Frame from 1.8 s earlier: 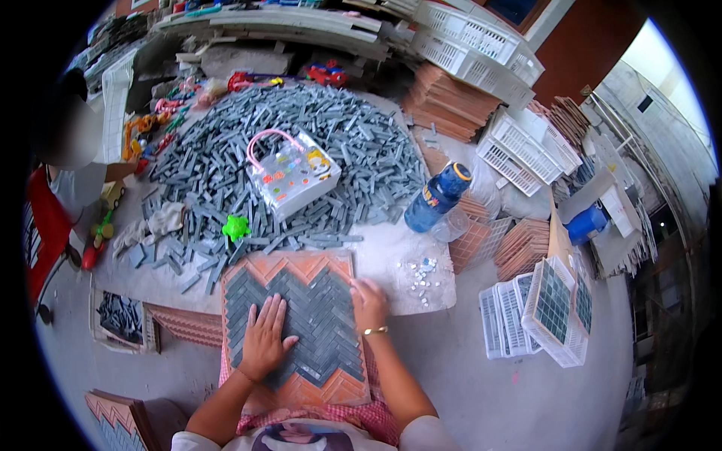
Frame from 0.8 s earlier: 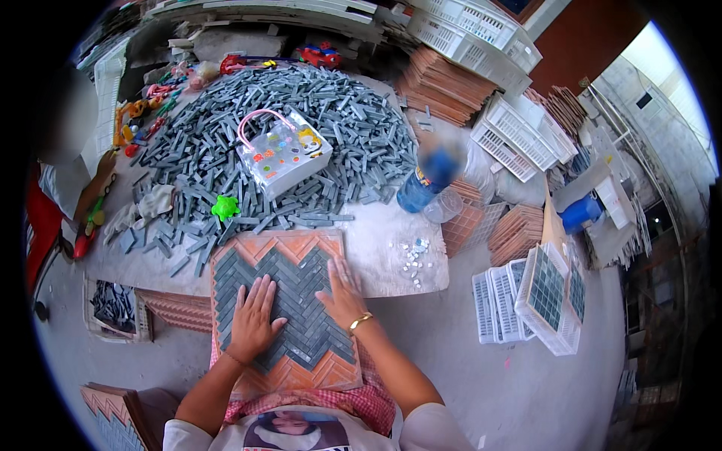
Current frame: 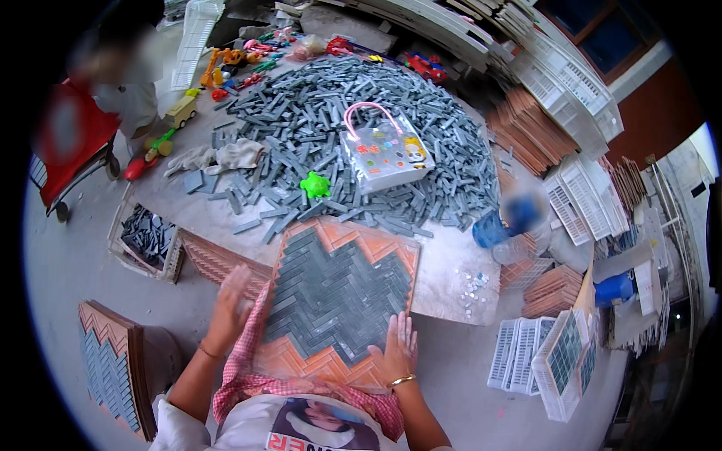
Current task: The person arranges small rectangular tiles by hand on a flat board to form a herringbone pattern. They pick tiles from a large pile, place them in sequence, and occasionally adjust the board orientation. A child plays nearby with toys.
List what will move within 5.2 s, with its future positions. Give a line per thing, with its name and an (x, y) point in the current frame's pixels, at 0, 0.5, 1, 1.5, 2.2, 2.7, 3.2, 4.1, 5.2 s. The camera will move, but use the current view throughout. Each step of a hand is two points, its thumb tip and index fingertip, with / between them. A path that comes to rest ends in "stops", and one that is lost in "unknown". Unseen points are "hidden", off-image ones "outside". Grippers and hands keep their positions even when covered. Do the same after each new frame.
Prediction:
orange herringbone tile mold: (336, 302) (347, 308) (348, 297) (364, 296) (365, 289) stops
orange herringbone tile mold: hidden hidden hidden hidden (233, 269) (229, 279) (228, 297) (220, 304) (263, 234)
gray tiles in herringbone pattern: (336, 298) (347, 304) (348, 294) (366, 298) (369, 291) stops
clear toy bag with pink handles: (387, 156) (387, 156) (387, 156) (387, 156) (387, 156) (387, 156) (397, 157) (308, 70) (308, 70)
left hand: (252, 303)/(249, 271) (311, 233)/(311, 201) (289, 178)/(276, 152) (347, 200)/(354, 177) (256, 260)/(249, 272) (250, 283)/(245, 288) (236, 309)/(231, 304) (226, 320)/(226, 317) (155, 317)/(169, 274)
right hand: (370, 346)/(397, 316) (401, 347)/(412, 330) (408, 343)/(411, 331) (413, 338)/(415, 328) (406, 339)/(405, 331) (409, 346)/(409, 338) (411, 181)/(409, 193) (280, 198)/(278, 197) (334, 307)/(325, 302)

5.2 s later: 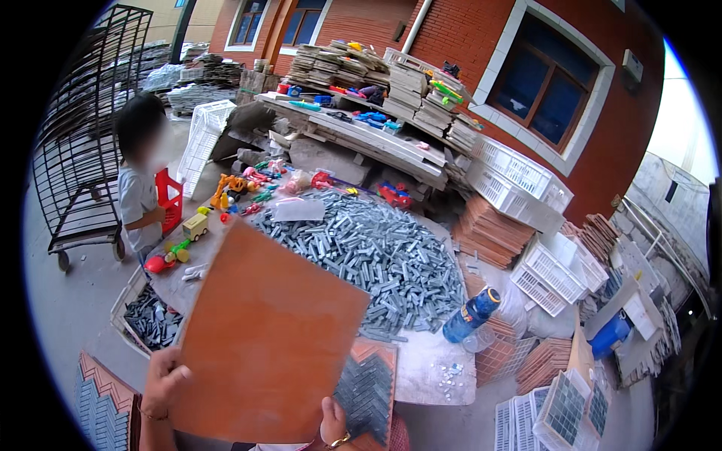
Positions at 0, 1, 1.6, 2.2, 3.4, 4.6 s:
orange herringbone tile mold: (370, 389) (335, 384) stops
orange herringbone tile mold: (269, 338) (470, 364) (482, 372) (496, 344) (345, 396) (353, 389)
gray tiles in herringbone pattern: (367, 392) (336, 385) (335, 388) (335, 388) hidden hidden
green toy turtle: (307, 277) (307, 277) (307, 277) (300, 257) (232, 249) hidden
left hand: (191, 378)/(198, 354) outside/(338, 440) (231, 365)/(228, 362) (301, 265)/(297, 257) (280, 426)/(282, 419) (287, 423)/(289, 406)
right hand: (324, 398)/(316, 396) (376, 399)/(367, 398) (395, 401)/(388, 400) (426, 415)/(420, 416) (399, 437)/(398, 435) (411, 428)/(409, 428)

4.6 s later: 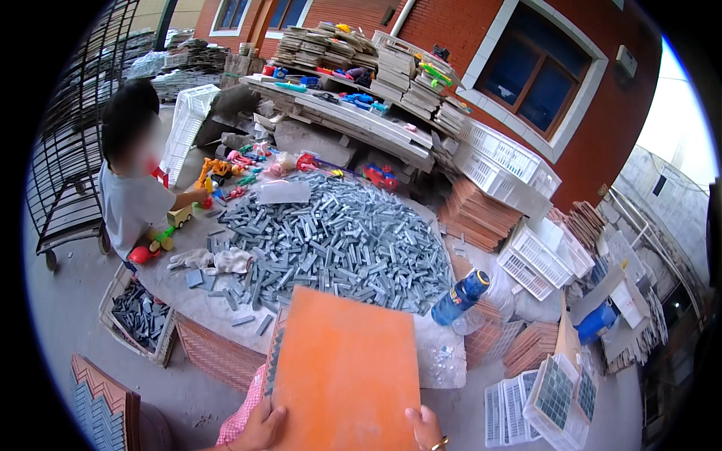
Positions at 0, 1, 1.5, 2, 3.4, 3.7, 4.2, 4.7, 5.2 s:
orange herringbone tile mold: (276, 344) (276, 344) (327, 441) hidden hidden hidden hidden hidden (356, 324)
orange herringbone tile mold: (347, 372) (329, 394) (334, 369) (329, 386) (322, 384) (322, 385) (320, 383) (320, 381) (353, 318)
left hand: (283, 410)/(284, 392) (266, 427)/(274, 422) (275, 384)/(283, 378) (264, 407)/(270, 398) (293, 327)/(291, 311) (292, 331)/(290, 313) (267, 373)/(260, 370) (278, 358)/(283, 359) (283, 318)/(290, 307)
right hand: (407, 411)/(405, 411) (390, 438)/(390, 436) (389, 397)/(391, 402) (380, 418)/(383, 418) (360, 336)/(367, 324) (359, 339)/(368, 326) (366, 397)/(377, 390) (365, 393)/(356, 391) (399, 362)/(398, 348)

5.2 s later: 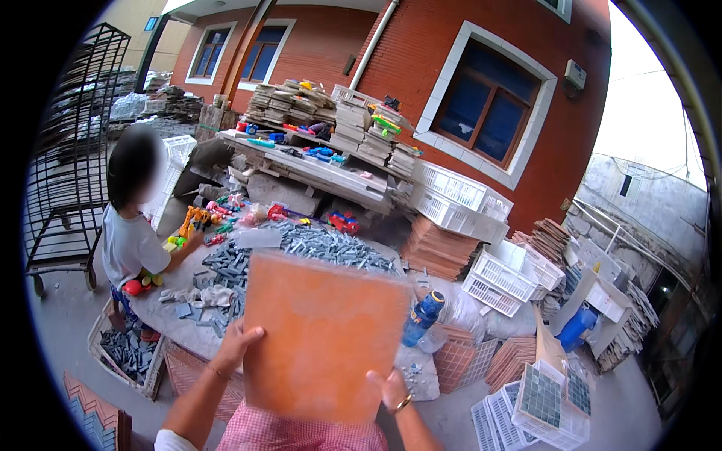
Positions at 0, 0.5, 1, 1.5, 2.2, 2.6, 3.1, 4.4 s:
orange herringbone tile mold: (325, 338) (300, 406) (296, 397) (298, 391) (298, 392) (327, 308) (321, 292) (314, 301)
orange herringbone tile mold: (323, 336) hidden hidden hidden hidden (300, 399) stops
left hand: (263, 334)/(268, 327) (247, 401)/(260, 392) (248, 402)/(260, 391) (250, 404)/(261, 393) (223, 414)/(231, 392) (264, 300)/(255, 272) (281, 313)/(276, 300) (284, 398)/(272, 365)
right hand: (368, 373)/(367, 364) (359, 400)/(350, 391) (355, 401)/(345, 390) (322, 427)/(331, 400) (384, 439)/(384, 418) (377, 338)/(401, 325) (356, 330)/(365, 323) (288, 403)/(302, 373)

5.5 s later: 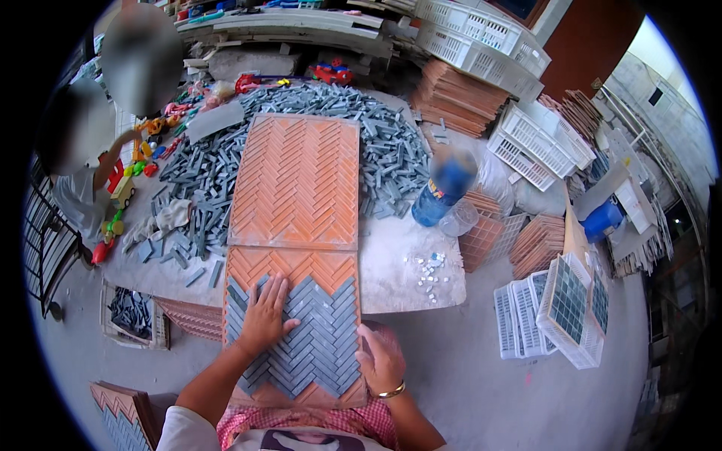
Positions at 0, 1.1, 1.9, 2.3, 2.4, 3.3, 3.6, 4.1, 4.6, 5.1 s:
left hand: (300, 323)/(282, 281) (308, 351)/(293, 309) (302, 363)/(274, 325) (304, 383)/(282, 346) (304, 382)/(283, 345) (308, 395)/(286, 352) (321, 372)/(298, 329) (337, 338)/(322, 296) (335, 332)/(323, 289) (345, 348)/(331, 308)
right hand: (356, 351)/(365, 328) (376, 360)/(381, 344) (367, 356)/(370, 339) (354, 367)/(356, 348) (350, 370)/(354, 350) (308, 385)/(314, 341) (319, 364)/(324, 325) (364, 356)/(375, 333) (367, 358)/(375, 339) (374, 364)/(380, 347)

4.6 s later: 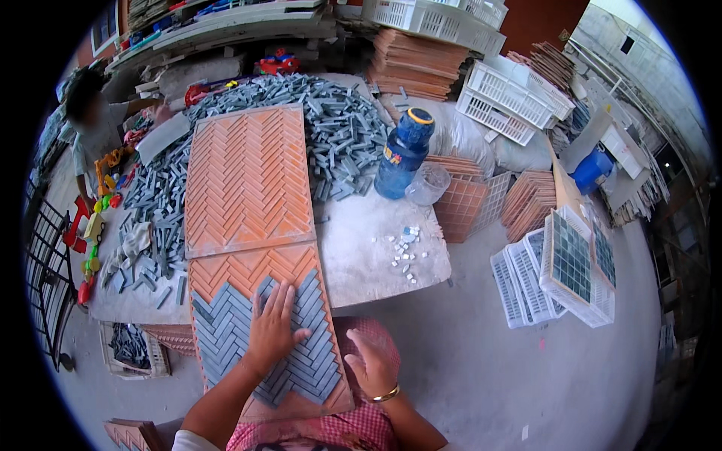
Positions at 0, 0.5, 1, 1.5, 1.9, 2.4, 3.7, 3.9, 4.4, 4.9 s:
orange herringbone tile mold: (265, 333) (265, 333) (266, 333) (265, 331) (266, 334) (265, 335) (261, 336) (259, 333) (245, 337) (236, 340)
gray tiles in herringbone pattern: (265, 341) (265, 341) (266, 341) (265, 340) (267, 343) (265, 342) (261, 343) (259, 342) (245, 346) (236, 349)
left hand: (310, 331)/(290, 287) (322, 348)/(301, 306) (326, 357)/(312, 317) unknown
right hand: (348, 355)/(353, 333) (357, 361)/(361, 341) (330, 337)/(333, 333) (322, 350)/(328, 340) (326, 373)/(334, 346) (330, 376)/(335, 353) (328, 392)/(343, 350) (329, 393)/(347, 351) (300, 422)/(280, 387) (275, 415)/(256, 369)

